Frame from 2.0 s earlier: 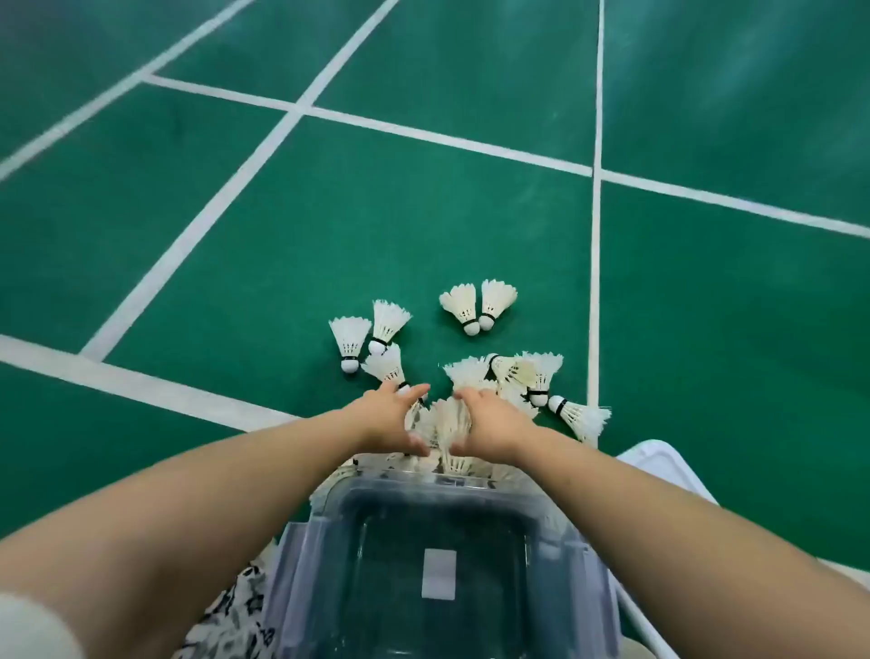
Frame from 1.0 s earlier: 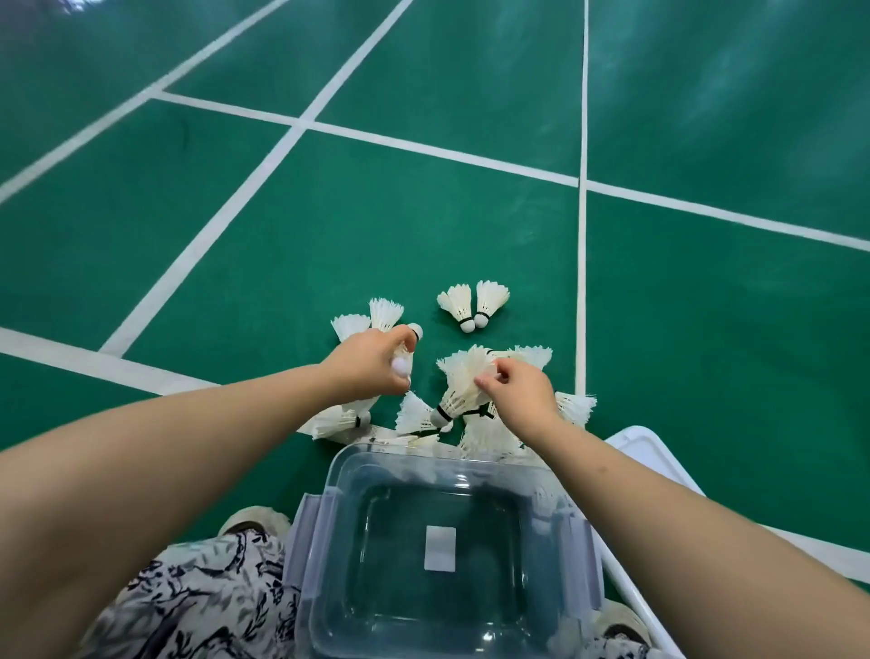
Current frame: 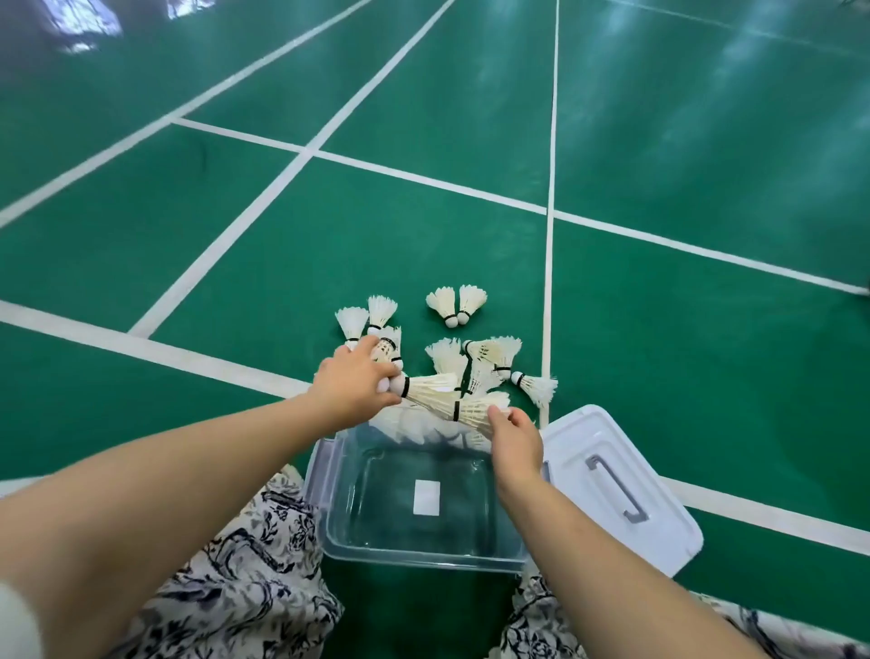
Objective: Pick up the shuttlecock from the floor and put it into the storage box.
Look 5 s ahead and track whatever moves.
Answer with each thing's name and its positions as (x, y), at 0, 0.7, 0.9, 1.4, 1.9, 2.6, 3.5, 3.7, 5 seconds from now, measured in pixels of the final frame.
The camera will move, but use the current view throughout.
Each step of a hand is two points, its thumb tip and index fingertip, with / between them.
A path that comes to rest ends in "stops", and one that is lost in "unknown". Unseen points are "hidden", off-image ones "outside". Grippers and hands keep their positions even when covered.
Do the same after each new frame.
cream feather shuttlecock: (478, 409) (395, 458) stops
cream feather shuttlecock: (426, 390) (411, 390) (410, 389) (431, 408) (452, 474) (410, 459) (413, 466) stops
cream feather shuttlecock: (385, 352) (369, 355) (370, 355) (393, 362) (402, 372) (411, 368) (473, 425) (472, 457) (429, 469)
white feather shuttlecock: (383, 386) hidden hidden hidden hidden hidden (442, 418) (419, 398) (446, 417)
left hand: (402, 392)/(397, 373) (387, 395)/(384, 376) (386, 397)/(383, 377) (408, 412)/(401, 392) (394, 411)/(407, 396) (399, 406)/(417, 388) (451, 428)/(461, 377) (435, 400)/(428, 371) (456, 426)/(453, 387)
right hand: (495, 409)/(492, 421) (413, 456)/(409, 462) (409, 448)/(407, 460) (435, 425)/(441, 420) (468, 459)/(457, 478) (420, 446)/(412, 468) (493, 424)/(480, 414) (484, 466)/(469, 468) (443, 439)/(453, 414)

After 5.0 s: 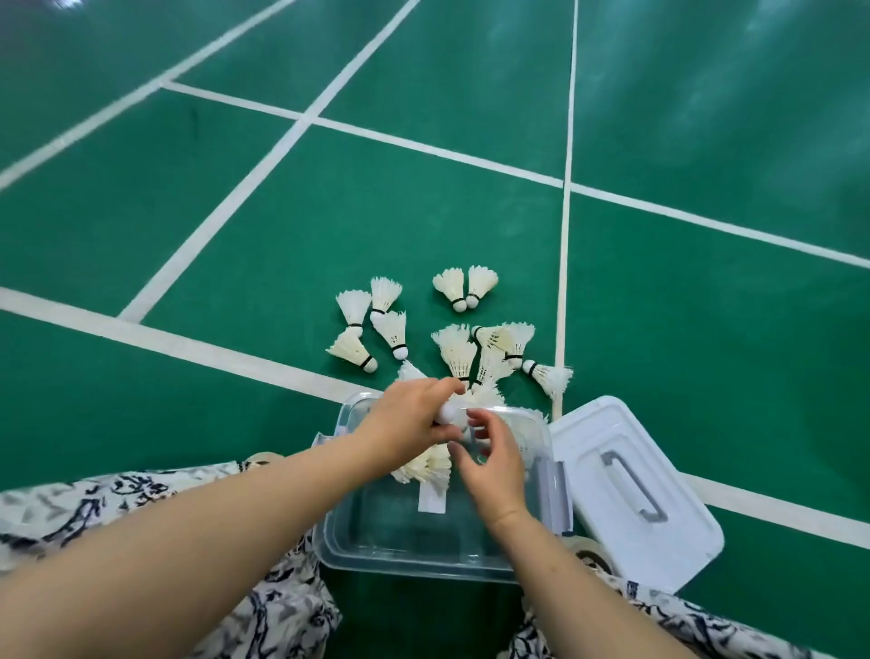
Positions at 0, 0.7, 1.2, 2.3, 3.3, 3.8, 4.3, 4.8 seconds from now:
white feather shuttlecock: (454, 414) (479, 460) (448, 465) (461, 469) stops
white feather shuttlecock: hidden hidden hidden hidden (500, 360) (489, 375) (472, 384) (472, 367)
frayed white shuttlecock: hidden hidden hidden hidden (532, 360) (533, 377) (525, 431) (484, 451)
cream feather shuttlecock: hidden hidden hidden hidden (445, 368) (455, 415) (427, 424) (430, 407)
left hand: (464, 426)/(462, 382) (448, 439)/(433, 411) (424, 521)/(422, 460) (423, 378)/(424, 343) (439, 335)/(438, 338) (457, 381)/(463, 334) (436, 375)/(436, 380) (434, 367)/(438, 355)
right hand: (450, 438)/(462, 412) (495, 445)/(493, 455) (462, 462)/(458, 469) (490, 383)/(480, 359) (526, 355)/(520, 343) (518, 385)/(525, 364) (550, 426)/(541, 425) (499, 459)/(486, 439)

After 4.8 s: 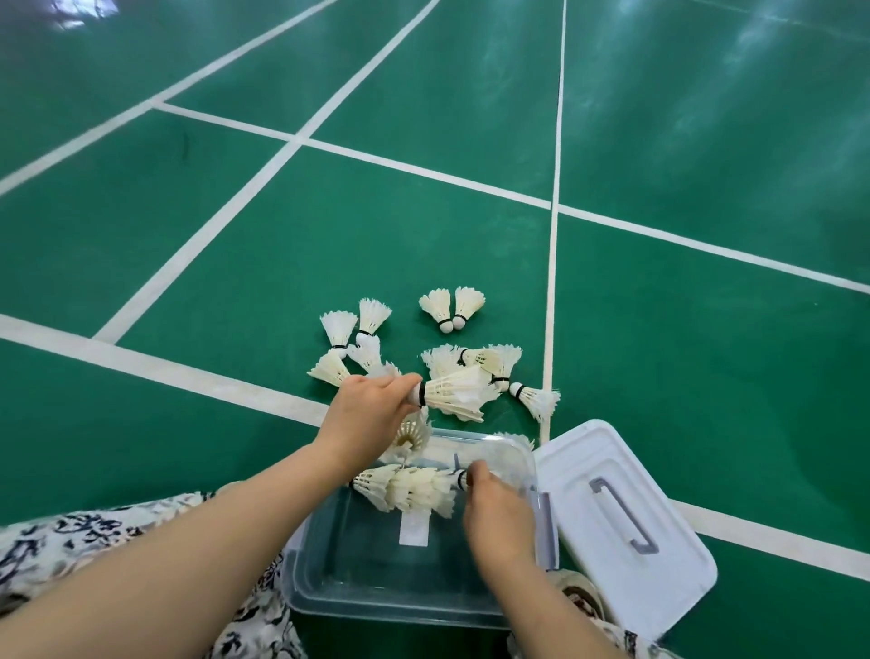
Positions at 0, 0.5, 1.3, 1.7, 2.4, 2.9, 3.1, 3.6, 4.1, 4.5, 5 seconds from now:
white feather shuttlecock: (454, 393) (472, 393) (470, 407) (440, 449) (361, 560) stops
frayed white shuttlecock: (468, 480) (484, 496) (468, 494) (471, 505) stops
cream feather shuttlecock: (409, 435) (430, 437) (429, 449) (391, 493) (389, 489) (390, 497) (393, 488) (429, 474) (427, 507) (412, 527) (400, 547)
left hand: (414, 394)/(419, 381) (439, 387)/(442, 375) (436, 404)/(439, 395) (407, 452)/(407, 445) (387, 437)/(382, 442) (390, 449)/(382, 454) (381, 438)/(377, 445) (406, 438)/(406, 444) (419, 454)/(400, 470) (409, 497)/(395, 486) (408, 491)/(400, 484)
right hand: (482, 489)/(469, 467) (487, 501)/(476, 471) (473, 503)/(468, 481) (451, 453)/(458, 475) (379, 577)/(384, 591) (384, 556)/(379, 548) (427, 500)/(430, 485) (431, 523)/(432, 505) (438, 514)/(444, 512) (420, 535)/(429, 544) (406, 568)/(402, 567)

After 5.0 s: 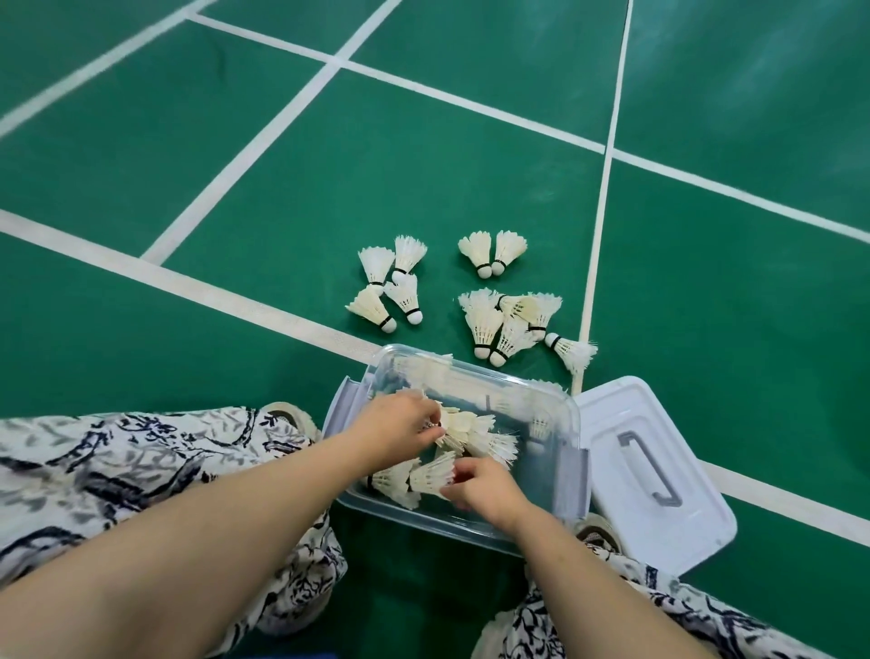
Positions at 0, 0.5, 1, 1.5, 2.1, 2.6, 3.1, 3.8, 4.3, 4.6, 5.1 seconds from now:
white feather shuttlecock: (430, 425) (450, 458) (474, 476) (479, 487) (450, 475) (448, 483) stops
cream feather shuttlecock: (483, 330) (483, 330) (483, 330) (483, 330) (483, 330) (483, 330) (483, 330) (488, 333) (512, 352) (490, 451) (479, 486)
white feather shuttlecock: (478, 303) (478, 303) (478, 303) (478, 303) (478, 303) (478, 303) (478, 303) (486, 305) (499, 314) (491, 402) (470, 420)
left hand: (448, 424)/(439, 417) (464, 437)/(456, 432) (477, 456)/(480, 466) (458, 455)/(457, 451) (416, 455)/(431, 458) (434, 447)/(444, 450) (485, 323)/(476, 292) (489, 315)/(485, 309) (509, 330)/(497, 330) (498, 425)/(485, 418) (469, 427)/(458, 432)
right hand: (441, 494)/(437, 493) (452, 465)/(463, 445) (472, 472)/(478, 434) (487, 471)/(498, 497) (471, 472)/(463, 477) (459, 451)/(468, 470) (516, 342)/(508, 349) (517, 345)/(504, 346) (523, 332)/(527, 301) (490, 412)/(498, 398) (494, 467)/(505, 472)

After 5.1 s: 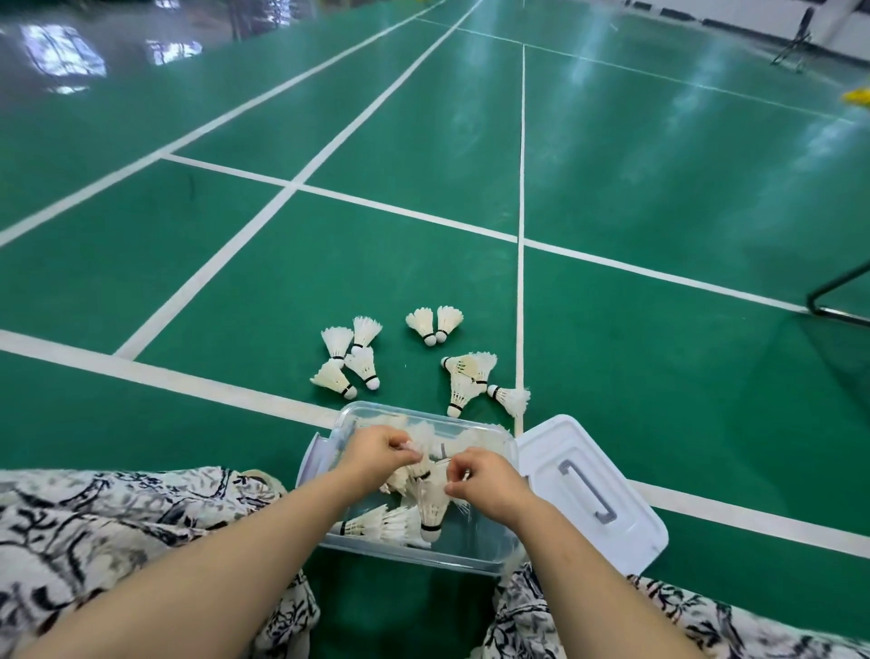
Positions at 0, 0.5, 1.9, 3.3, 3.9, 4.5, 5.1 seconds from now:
white feather shuttlecock: (420, 448) (412, 470) (458, 490) (447, 520) hidden hidden hidden
white feather shuttlecock: (462, 393) (462, 393) (462, 393) (462, 393) (462, 393) (461, 382) (446, 441)
left hand: (421, 457)/(412, 461) (411, 457)/(407, 456) (401, 430)/(400, 428) (443, 391)/(445, 393) (426, 356)/(421, 344) (428, 367)/(429, 360) (450, 430)/(442, 432)
right hand: (445, 488)/(452, 487) (456, 502)/(448, 507) (476, 506)/(467, 513) (470, 391)/(466, 391) (437, 371)/(460, 367) (470, 360)/(471, 375) (466, 380)/(465, 386)

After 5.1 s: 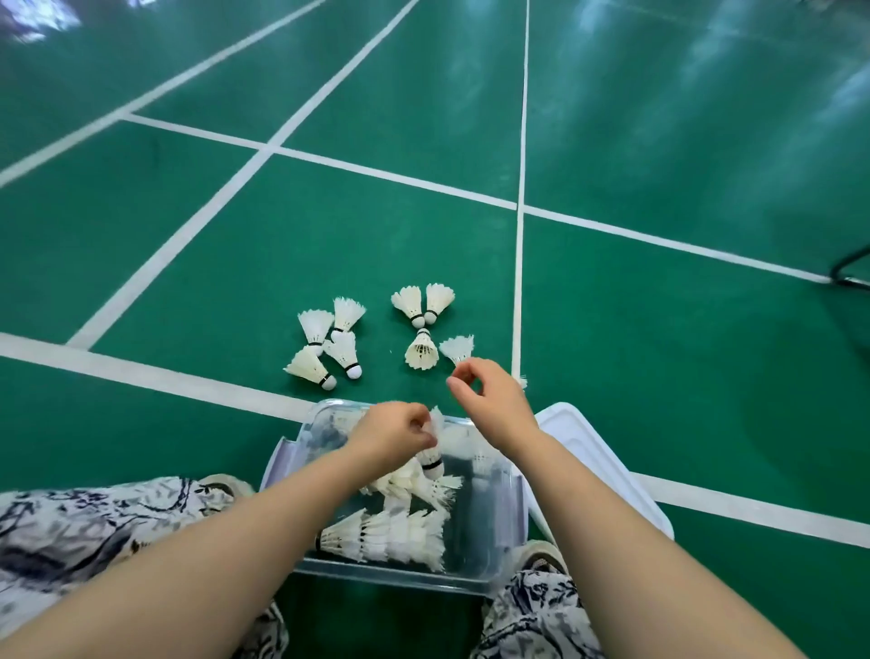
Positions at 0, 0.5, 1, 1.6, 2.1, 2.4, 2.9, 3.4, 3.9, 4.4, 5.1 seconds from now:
white feather shuttlecock: (430, 446) (436, 506) (451, 508) stops
white feather shuttlecock: (506, 385) (506, 385) (506, 385) (500, 376) (496, 369) hidden hidden hidden (489, 427) (472, 437) (446, 441)
white feather shuttlecock: (458, 351) (458, 351) (458, 351) (458, 351) (458, 351) (450, 353) (457, 339) (480, 409) (401, 488) (418, 502) (427, 520)
left hand: (433, 436)/(424, 436) (426, 493)/(420, 490) (454, 507)/(436, 510) (452, 370)/(442, 376) (408, 362)/(397, 354) (411, 357)/(403, 348) (442, 356)/(442, 326) (478, 398)/(457, 411) (401, 470)/(376, 487) (425, 508)/(415, 512) (414, 436)/(451, 394)
right hand: (450, 379)/(450, 386) (463, 411)/(455, 416) (463, 405)/(456, 412) (481, 382)/(474, 389) (472, 364)/(516, 352) (442, 356)/(456, 339) (452, 347)/(462, 336) (469, 414)/(470, 386) (471, 432)/(461, 391) (448, 435)/(445, 397) (414, 433)/(411, 395)

